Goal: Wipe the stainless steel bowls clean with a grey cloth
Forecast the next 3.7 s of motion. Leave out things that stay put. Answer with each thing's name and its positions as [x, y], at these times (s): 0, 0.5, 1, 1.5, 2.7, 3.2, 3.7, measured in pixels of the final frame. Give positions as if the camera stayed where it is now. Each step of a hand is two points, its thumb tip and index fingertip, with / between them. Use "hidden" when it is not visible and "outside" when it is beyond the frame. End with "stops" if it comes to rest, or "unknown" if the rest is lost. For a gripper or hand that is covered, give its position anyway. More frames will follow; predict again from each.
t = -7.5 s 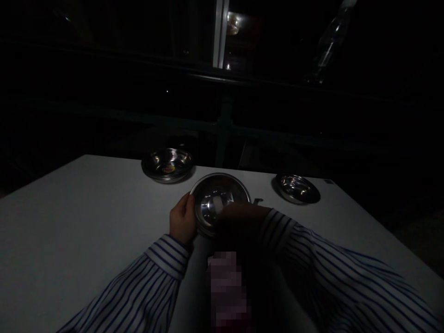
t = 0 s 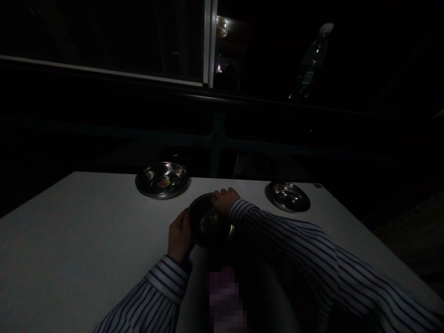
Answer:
deep stainless steel bowl: [212, 220] [215, 220] [217, 220] [217, 219] [222, 225] stops
grey cloth: [211, 217] [218, 214] [222, 212] [223, 213] [203, 219] hidden hidden
right hand: [215, 204]/[215, 204] [222, 212]/[223, 213] [225, 213]/[225, 212] [222, 213]/[221, 209] [200, 224]/[200, 217] unknown

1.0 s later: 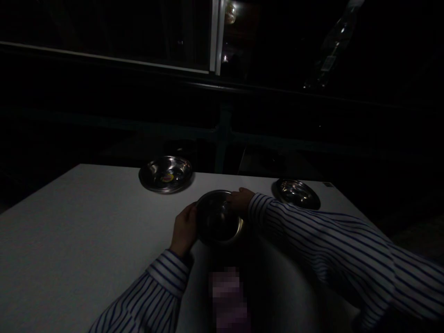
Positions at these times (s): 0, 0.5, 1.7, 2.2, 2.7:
grey cloth: [225, 209] [227, 210] [206, 216] hidden hidden
right hand: [229, 210]/[229, 209] [226, 210]/[225, 206] [203, 221]/[203, 214] unknown

